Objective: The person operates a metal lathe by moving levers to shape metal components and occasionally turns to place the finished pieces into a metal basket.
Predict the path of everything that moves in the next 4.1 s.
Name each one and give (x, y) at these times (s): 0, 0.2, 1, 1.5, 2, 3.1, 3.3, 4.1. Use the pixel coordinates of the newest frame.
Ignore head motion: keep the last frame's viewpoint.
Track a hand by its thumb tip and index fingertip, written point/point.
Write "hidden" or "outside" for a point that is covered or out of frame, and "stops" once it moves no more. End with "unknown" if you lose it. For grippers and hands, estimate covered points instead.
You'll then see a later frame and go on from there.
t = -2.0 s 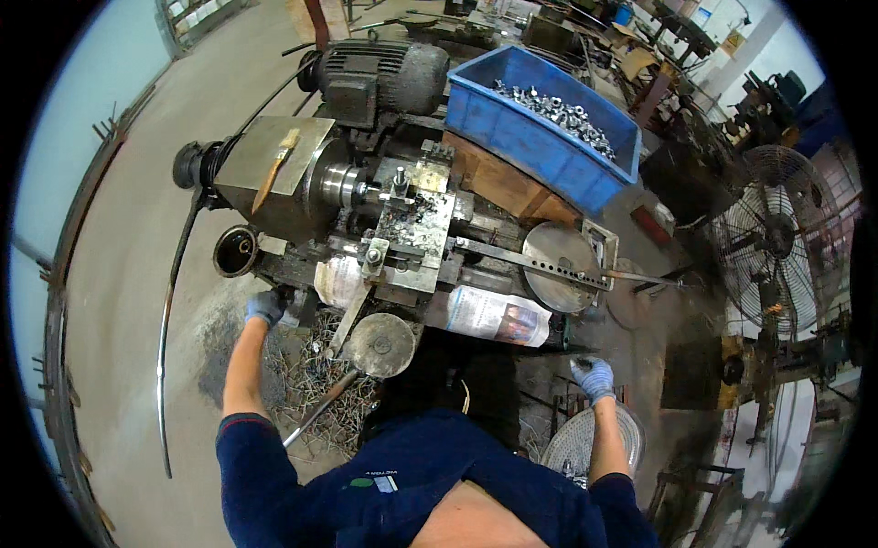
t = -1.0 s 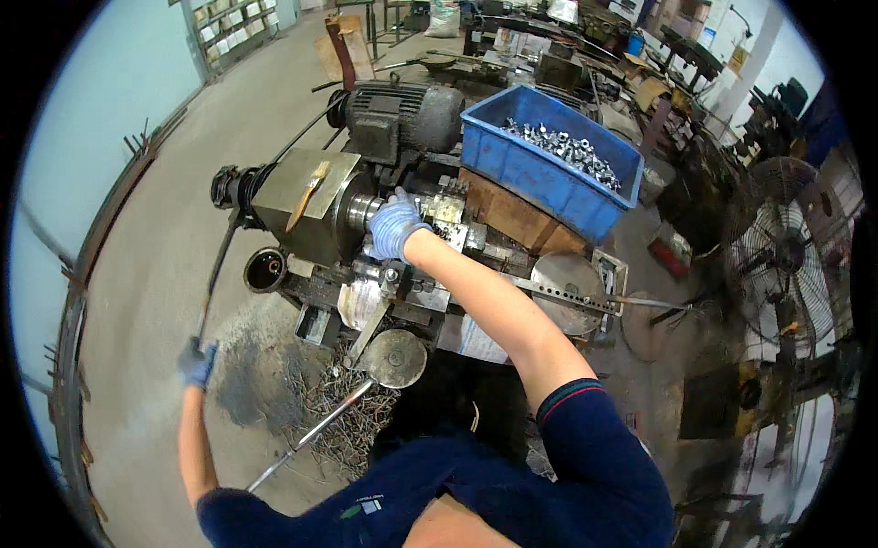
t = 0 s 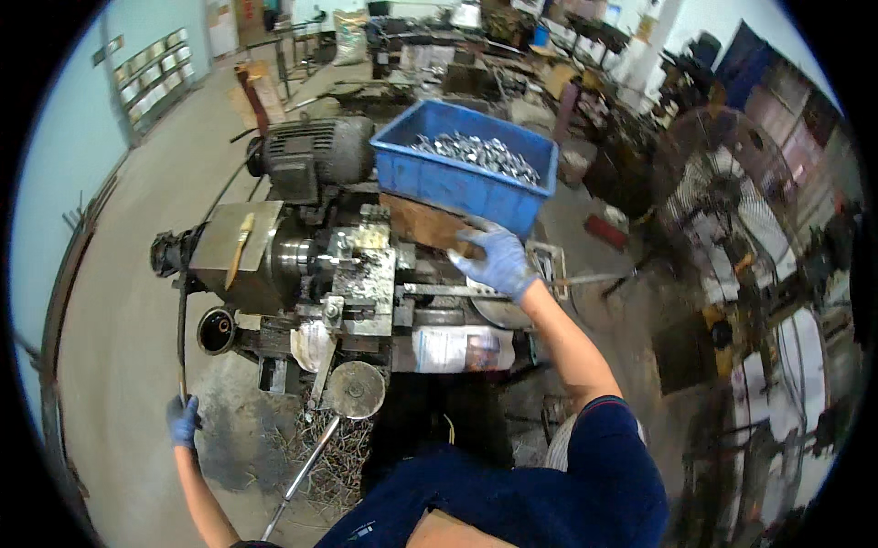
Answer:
long curved clamp lever: (181, 349) (175, 342) (174, 354) (183, 374) (181, 391) (149, 381) (146, 382) (166, 365)
small shiny metal fitting: (460, 247) (575, 313) hidden hidden hidden hidden hidden hidden
small shiny metal fitting: hidden hidden hidden hidden (403, 279) (337, 244) (313, 256) (319, 259)
left hand: (194, 398)/(191, 402) (184, 393)/(183, 401) (176, 397)/(176, 411) (192, 399)/(191, 401) (198, 416)/(193, 418) (156, 413)/(155, 409) (155, 414)/(153, 414) (260, 388)/(254, 383)
right hand: (453, 258)/(461, 232) (572, 313)/(580, 309) (618, 460)/(621, 471) (627, 439)/(638, 445) (399, 306)/(398, 291) (319, 261)/(309, 240) (299, 280)/(304, 256) (568, 286)/(579, 267)

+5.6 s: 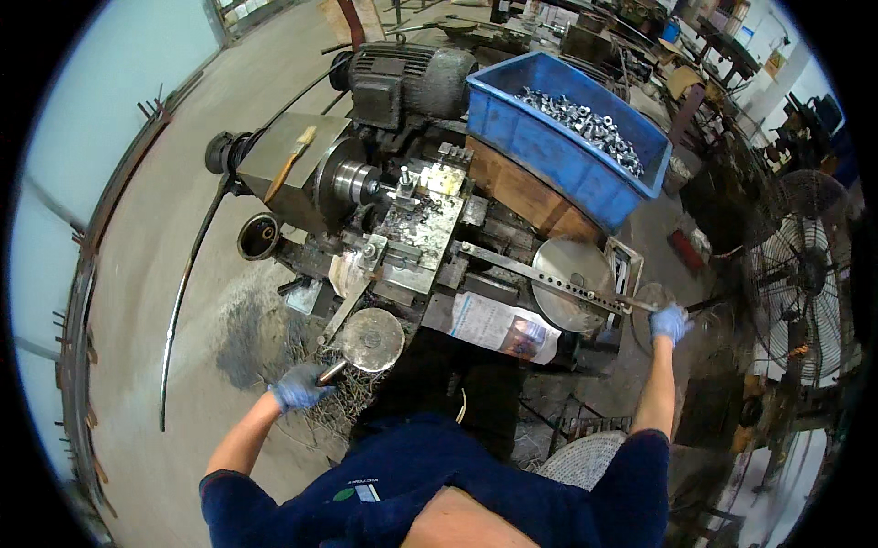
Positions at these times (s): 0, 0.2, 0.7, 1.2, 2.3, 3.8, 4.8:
long curved clamp lever: (187, 271) (187, 271) (187, 271) (187, 271) (207, 287) stops
chrome feed lever with round hub: (327, 375) (310, 389) stops
straight steel carriage lever: (656, 310) (653, 296) (667, 293) stops
small shiny metal fitting: (381, 188) (381, 188) (381, 188) (381, 188) (375, 185) (358, 196) (410, 306)
left hand: (336, 393)/(329, 384) (322, 388)/(324, 382) (302, 295)/(292, 290) (305, 297)/(296, 295) (215, 349)/(207, 355) (292, 367)/(200, 206) (370, 327)/(405, 307)
right hand: (658, 309)/(673, 304) (633, 298)/(656, 282) (586, 385)/(600, 385) (619, 335)/(636, 332) (365, 218)/(380, 200) (315, 361)/(242, 299) (411, 381)/(399, 367)

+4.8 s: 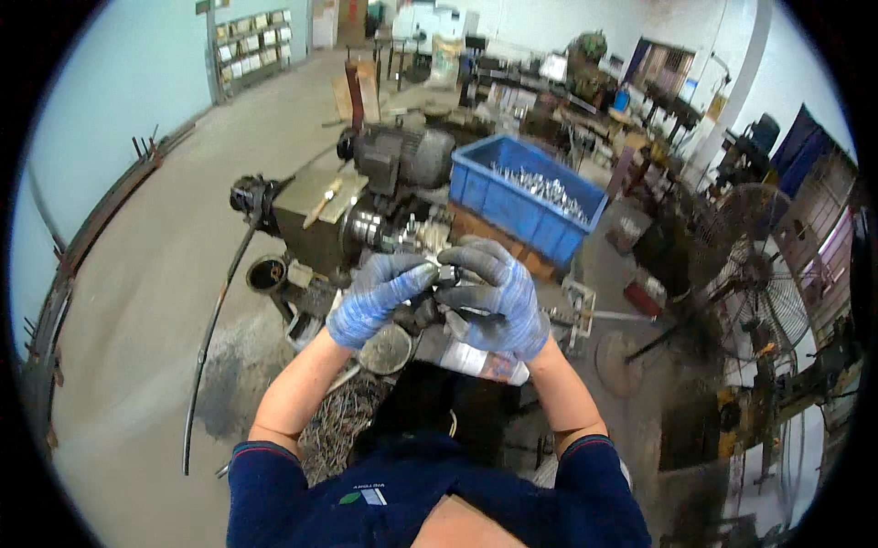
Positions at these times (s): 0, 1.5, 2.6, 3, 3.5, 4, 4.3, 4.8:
long curved clamp lever: (215, 315) (215, 315) (215, 315) (224, 264) (229, 287) (223, 301) (222, 304) (209, 295)
small shiny metal fitting: (444, 273) (497, 298) hidden hidden hidden hidden hidden hidden
small shiny metal fitting: hidden hidden hidden hidden (596, 359) (388, 233) stops
left hand: (430, 269)/(442, 273) (408, 312)/(423, 329) (205, 288)/(204, 293) (198, 295)/(199, 301) (222, 316)/(220, 328) (215, 365)/(209, 368) (216, 364)/(209, 365) (193, 341)/(190, 337)
right hand: (448, 315)/(446, 295) (500, 291)/(496, 285) (589, 486)/(591, 500) (579, 514)/(587, 524) (602, 372)/(597, 369) (379, 255)/(394, 238) (369, 240)/(384, 232) (375, 226)/(395, 228)

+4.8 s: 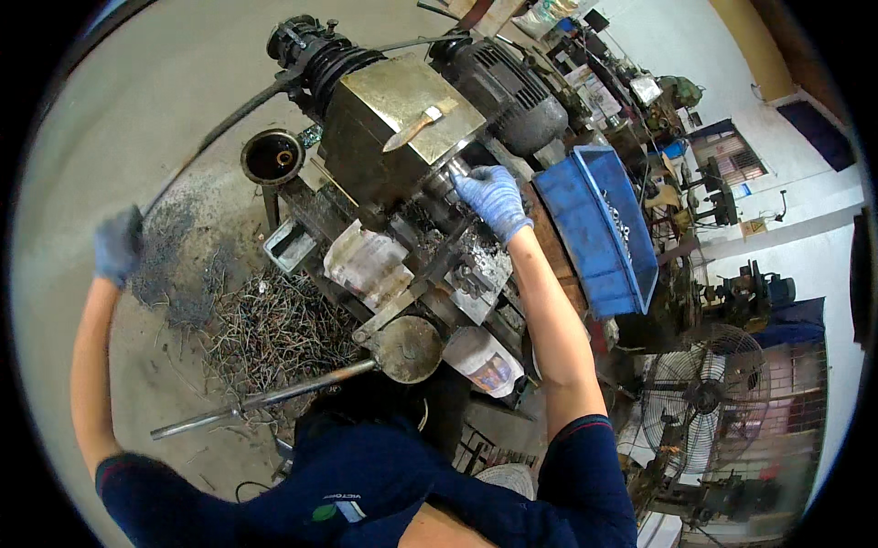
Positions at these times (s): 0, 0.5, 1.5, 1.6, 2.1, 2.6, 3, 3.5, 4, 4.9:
long curved clamp lever: (178, 175) (187, 158) (187, 158) (187, 158) (187, 158) (187, 158) (187, 158) (187, 158) (210, 135) (218, 145)
chrome feed lever with round hub: (295, 389) (295, 389) (309, 380) (310, 370) (314, 364) (312, 368) (307, 378) stops
straight steel carriage lever: (604, 380) (604, 380) (586, 391) (582, 412) (554, 445) (593, 383) (607, 384) stops
left hand: (140, 224)/(138, 217) (199, 183)/(194, 171) (292, 370)/(290, 355) (295, 378)/(291, 366) (296, 367)/(289, 356) (297, 374)/(292, 360) (269, 255)/(263, 244) (279, 243)/(267, 235) (211, 156)/(209, 142) (183, 213)/(179, 215)
right hand: (449, 173)/(464, 181) (543, 249)/(549, 247) (579, 395)/(589, 395) (571, 410)/(580, 413) (541, 437)/(543, 446) (586, 379)/(594, 382) (540, 394)/(556, 393) (525, 419)/(529, 420) (481, 233)/(498, 216) (600, 232)/(610, 231)

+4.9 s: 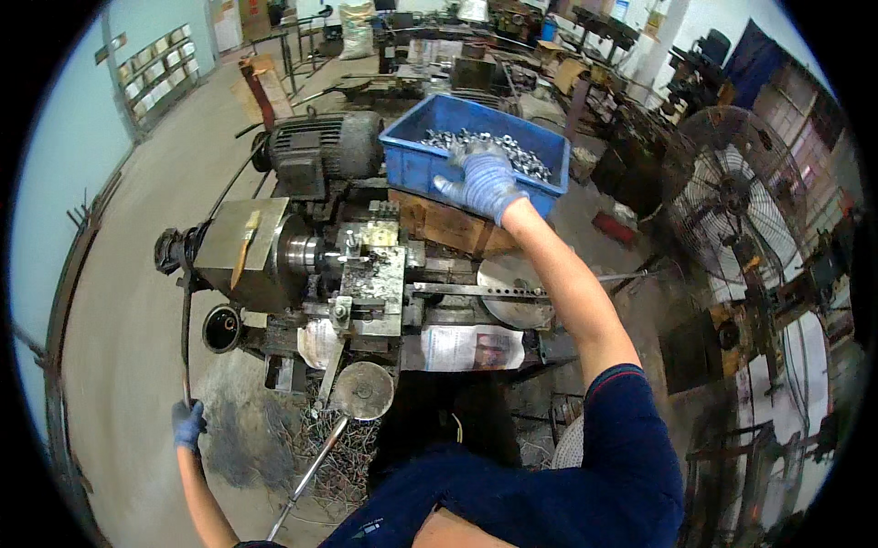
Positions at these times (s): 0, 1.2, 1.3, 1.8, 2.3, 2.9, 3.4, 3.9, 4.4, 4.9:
long curved clamp lever: (184, 349) (188, 351) (185, 353) (187, 369) (187, 385) (161, 380) (167, 366) stops
straight steel carriage lever: (610, 279) (610, 279) (610, 279) (610, 279) (610, 279) (610, 279) (610, 279) (610, 279) (603, 279) (622, 338)
small shiny metal fitting: hidden hidden hidden (512, 277) (328, 252) (326, 246) (328, 255) stops
left hand: (199, 403)/(198, 407) (187, 391)/(186, 399) (189, 393)/(188, 399) (200, 397)/(200, 399) (208, 444)/(198, 440) (157, 424)/(154, 420) (254, 386)/(250, 384) (281, 378)/(273, 374) (264, 395)/(258, 388) (333, 457)/(324, 445)
right hand: (433, 186)/(452, 172) (594, 473)/(604, 479) (597, 473)/(608, 477) (531, 294)/(517, 286) (322, 282)/(333, 255) (305, 270)/(317, 240) (465, 276)/(476, 270) (576, 298)/(584, 300) (588, 296)/(598, 274) (602, 333)/(616, 331)

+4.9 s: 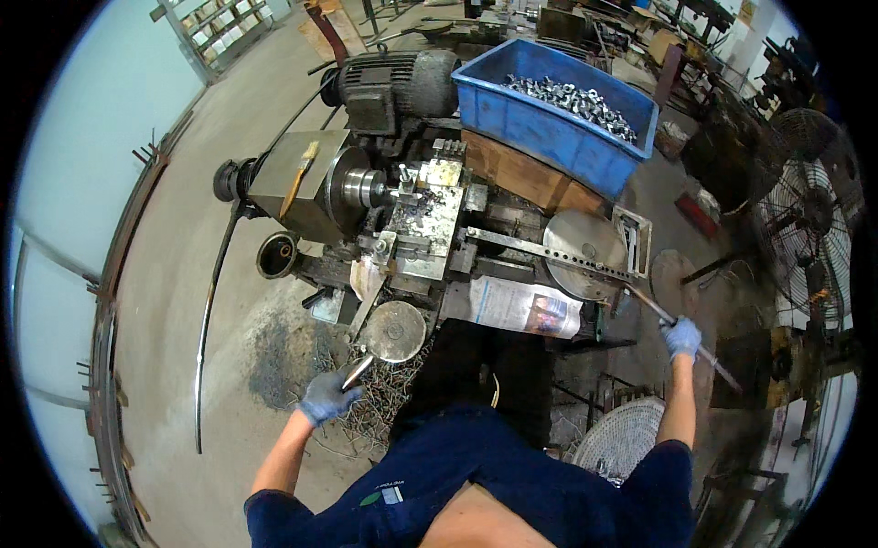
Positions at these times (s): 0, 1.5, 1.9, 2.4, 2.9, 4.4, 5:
long curved clamp lever: (213, 288) (213, 288) (213, 288) (221, 273) (235, 296) (228, 268) (226, 281)
straight steel carriage lever: (682, 334) (679, 259) stops
left hand: (358, 393)/(353, 380) (312, 308)/(303, 294) (331, 308)/(322, 306) (221, 288)/(217, 282) (246, 348)/(234, 348) (235, 314)/(235, 326) (231, 324)/(231, 327)
right hand: (663, 322)/(677, 324) (617, 343)/(633, 337) (612, 338)/(621, 336) (382, 216)/(389, 189) (368, 216)/(376, 195) (602, 484)/(614, 486) (613, 456)/(623, 459)

